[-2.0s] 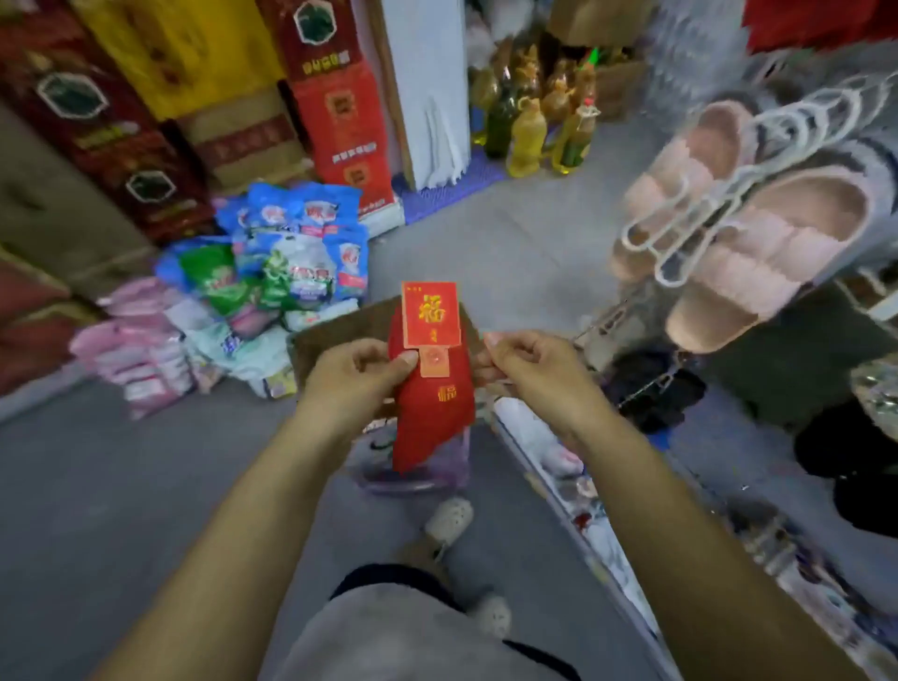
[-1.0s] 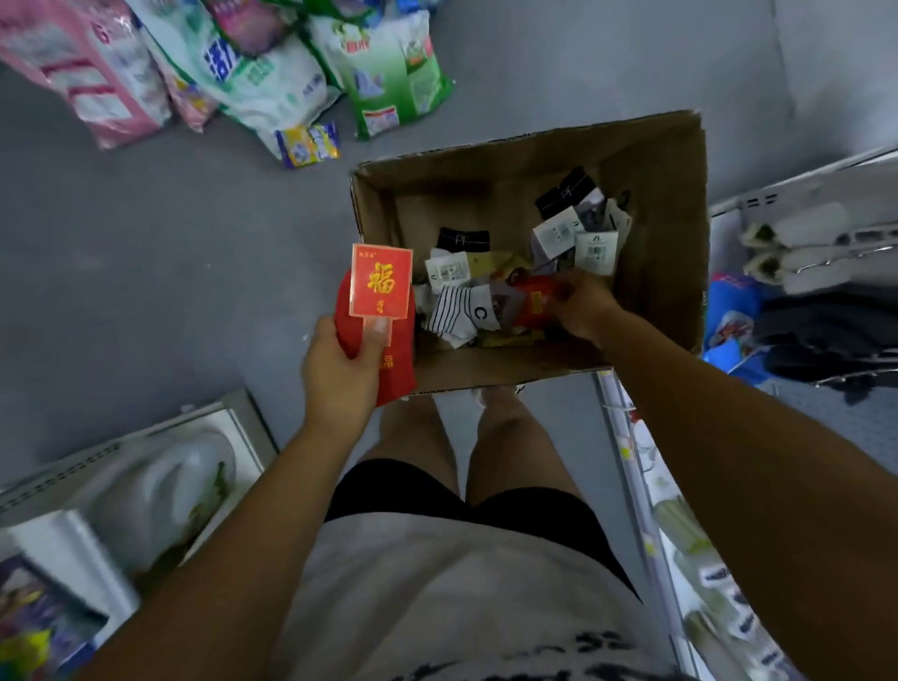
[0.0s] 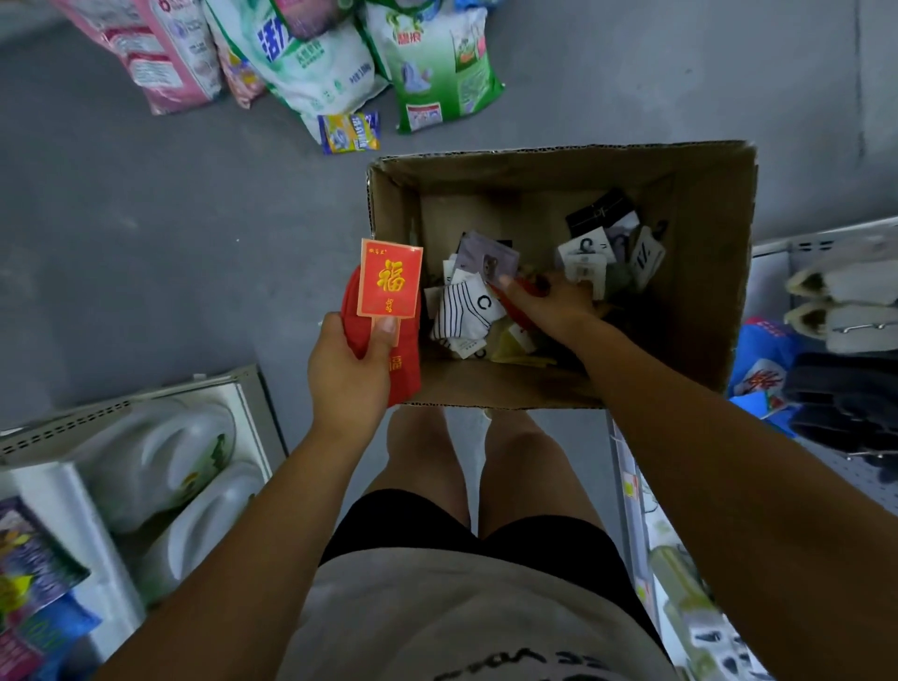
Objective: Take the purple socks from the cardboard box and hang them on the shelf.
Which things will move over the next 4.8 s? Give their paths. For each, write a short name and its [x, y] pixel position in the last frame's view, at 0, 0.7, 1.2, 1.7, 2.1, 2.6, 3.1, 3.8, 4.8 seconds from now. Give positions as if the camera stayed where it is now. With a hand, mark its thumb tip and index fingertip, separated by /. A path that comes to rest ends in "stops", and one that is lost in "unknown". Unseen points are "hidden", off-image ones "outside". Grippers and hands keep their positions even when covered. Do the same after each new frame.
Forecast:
red socks with gold lettering and red label: [386, 320] [468, 285] [481, 291] [476, 310] [476, 310] [476, 310] [476, 310] hidden hidden
red socks with round orange emblem: [522, 299] [607, 313] [592, 326] [708, 545] outside outside hidden hidden hidden
purple bear socks: [487, 261] [643, 231] [652, 254] [798, 250] hidden outside hidden hidden hidden
left hand: [388, 313]/[369, 313] [466, 261]/[451, 258] [493, 258]/[477, 251] outside/[851, 232] unknown
right hand: [499, 269]/[520, 280] [649, 268]/[632, 273] [654, 286]/[634, 296] [823, 562]/[802, 429] outside unknown

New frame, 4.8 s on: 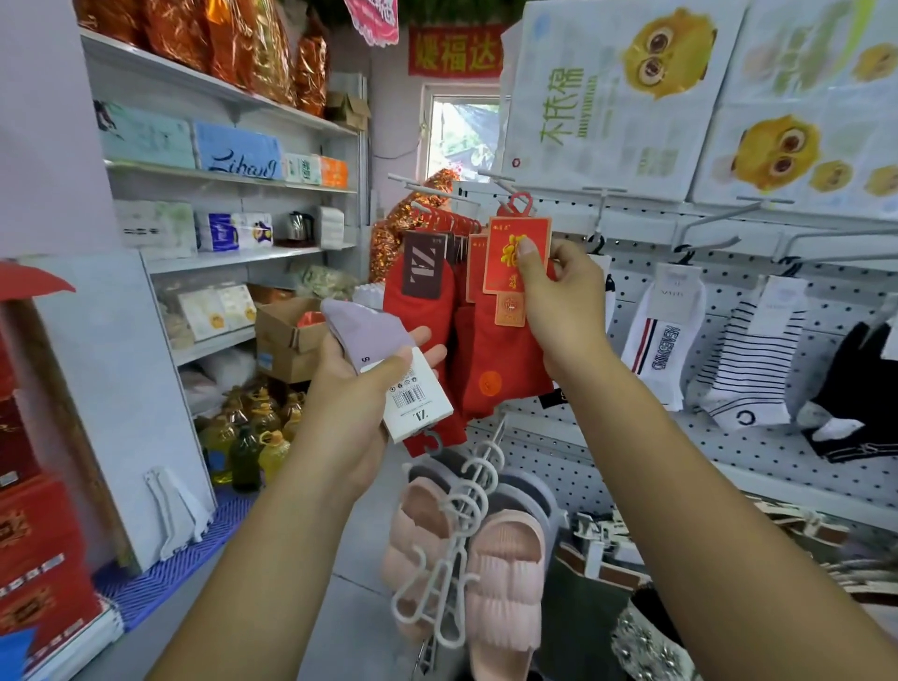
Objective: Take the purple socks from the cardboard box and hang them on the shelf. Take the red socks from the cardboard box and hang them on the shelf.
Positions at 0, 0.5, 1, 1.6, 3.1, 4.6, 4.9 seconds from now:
purple bear socks: [386, 359] [387, 363] [466, 418] outside outside hidden hidden
left hand: [410, 353]/[380, 305] [393, 343]/[383, 308] [471, 393]/[472, 374] outside outside outside outside
right hand: [523, 237]/[516, 247] [508, 255]/[505, 259] [516, 436]/[532, 415] outside outside outside outside

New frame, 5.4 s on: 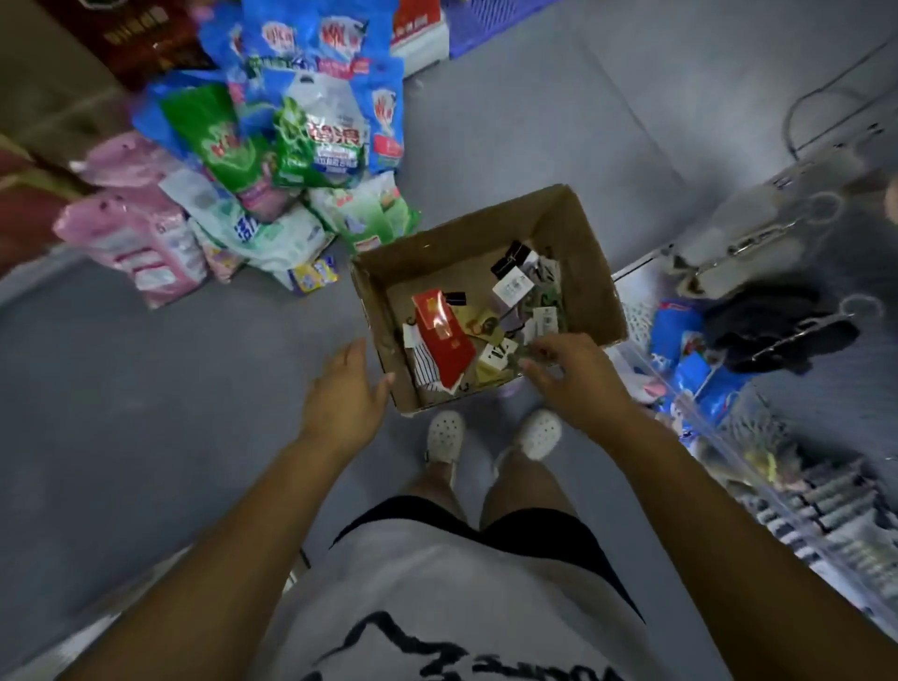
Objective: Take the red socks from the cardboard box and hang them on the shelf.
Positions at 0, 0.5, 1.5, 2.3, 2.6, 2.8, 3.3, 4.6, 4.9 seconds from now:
red socks with gold lettering and red label: [443, 337] [443, 337] [447, 331] [477, 298] [483, 280] [475, 277] [473, 286] [488, 343] [486, 364]
small red plastic hook: hidden hidden hidden [508, 250] [505, 230] [510, 225] [503, 221] [553, 277] [541, 295]
left hand: [388, 376]/[358, 341] [408, 357]/[384, 355] [435, 302]/[426, 306] [477, 291]/[475, 279] [481, 272]/[480, 245] [475, 265]/[476, 236] [477, 265]/[480, 234] [503, 295]/[511, 276] [506, 313]/[516, 289]
right hand: [523, 366]/[526, 355] [475, 328]/[473, 321] [489, 301]/[492, 306] [525, 245]/[516, 240] [523, 221]/[515, 207] [528, 215]/[519, 202] [523, 210]/[516, 201] [561, 263]/[555, 267] [544, 276]/[541, 283]

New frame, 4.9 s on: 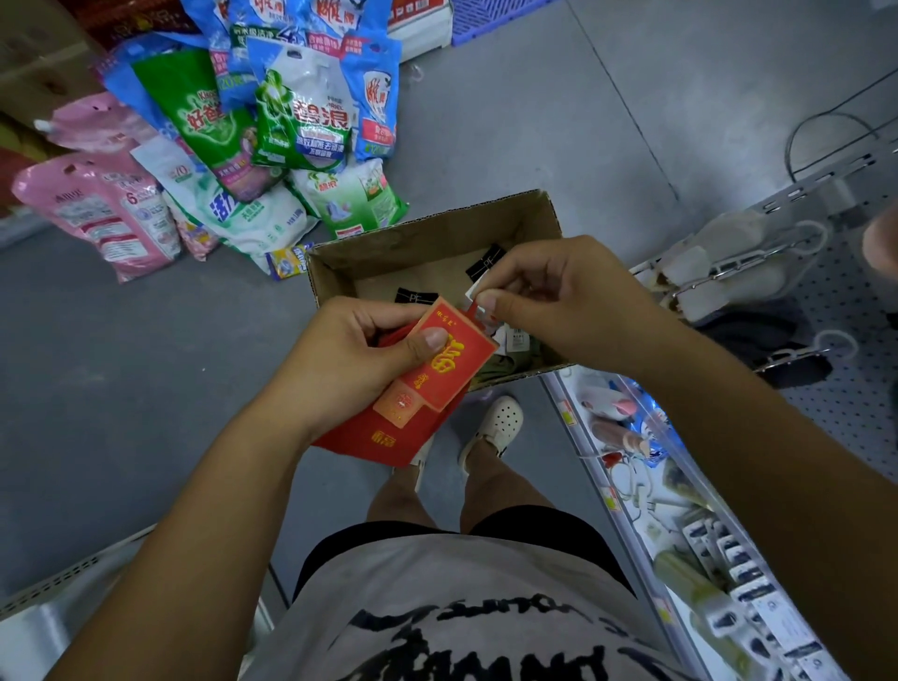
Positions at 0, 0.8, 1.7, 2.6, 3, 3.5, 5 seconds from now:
red socks with gold lettering and red label: [414, 386] [378, 409] [387, 337] outside hidden hidden hidden
yellow bear socks: hidden [412, 320] [447, 327] outside hidden hidden hidden
small red plastic hook: [481, 315] [343, 340] [341, 218] hidden hidden hidden hidden
left hand: [441, 332]/[454, 306] [350, 356]/[356, 364] [350, 255]/[372, 265] unknown
right hand: [485, 295]/[483, 302] [403, 323]/[415, 308] [455, 277]/[477, 304] unknown

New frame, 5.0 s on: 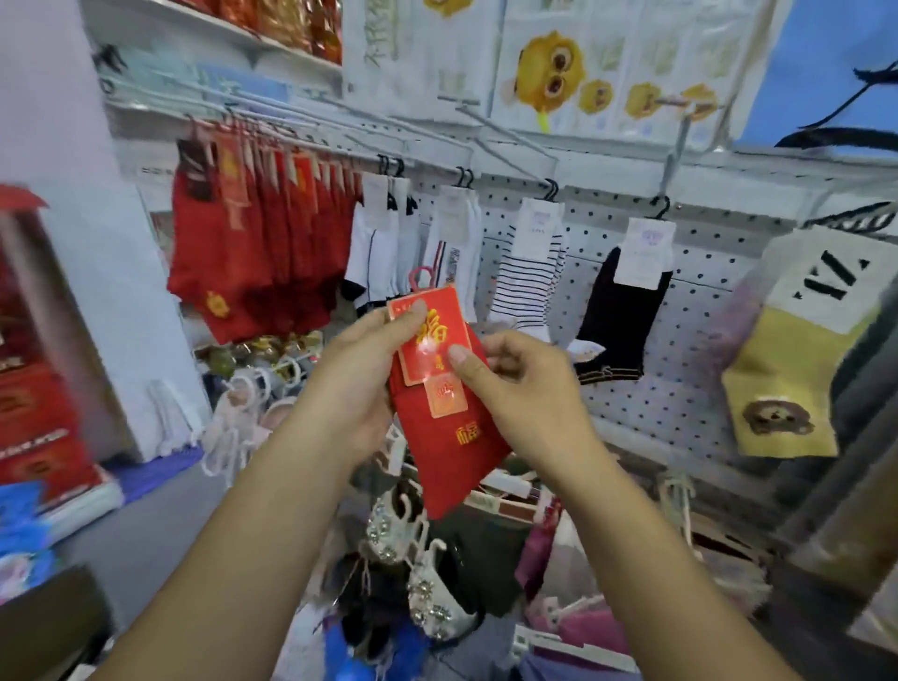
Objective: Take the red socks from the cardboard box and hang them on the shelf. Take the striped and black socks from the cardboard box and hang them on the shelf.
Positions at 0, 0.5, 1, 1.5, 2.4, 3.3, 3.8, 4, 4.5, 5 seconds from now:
red socks with gold lettering and red label: [446, 399] [245, 266] [239, 212] [234, 222] [273, 222] [272, 232] [272, 232] hidden hidden hidden
small red plastic hook: [422, 278] [306, 180] [209, 98] [198, 111] hidden hidden hidden hidden hidden hidden
left hand: [426, 311]/[440, 312] [111, 155]/[113, 155] [191, 97]/[199, 101] [191, 101]/[193, 101] [203, 112]/[209, 104] [34, 340]/[57, 318] outside outside outside outside
right hand: [454, 346]/[458, 354] [238, 219]/[245, 234] [226, 165]/[237, 176] [216, 177]/[224, 183] [266, 185]/[277, 201] [180, 366]/[199, 336] outside outside outside outside

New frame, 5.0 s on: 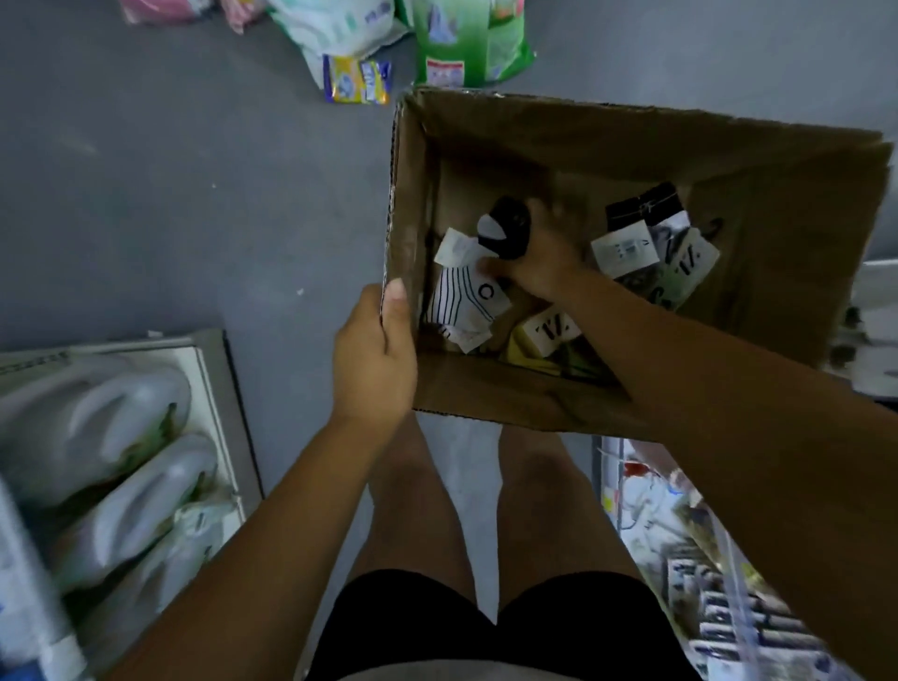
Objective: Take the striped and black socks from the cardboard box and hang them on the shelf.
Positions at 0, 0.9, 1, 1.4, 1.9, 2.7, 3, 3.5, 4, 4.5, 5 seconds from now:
white striped socks: [464, 295] [464, 295] [464, 295] [450, 295] [545, 323] hidden hidden hidden hidden hidden hidden
black socks with white heel: [505, 229] [525, 257] [517, 255] [500, 260] [692, 315] outside outside outside hidden hidden hidden
left hand: [391, 285]/[409, 324] [393, 282]/[408, 317] [396, 284]/[409, 317] [395, 282]/[404, 317] [460, 278]/[466, 351] unknown
right hand: [477, 268]/[517, 216] [502, 260]/[539, 241] [477, 281]/[520, 255] [471, 293]/[491, 275] [605, 357]/[605, 290] unknown

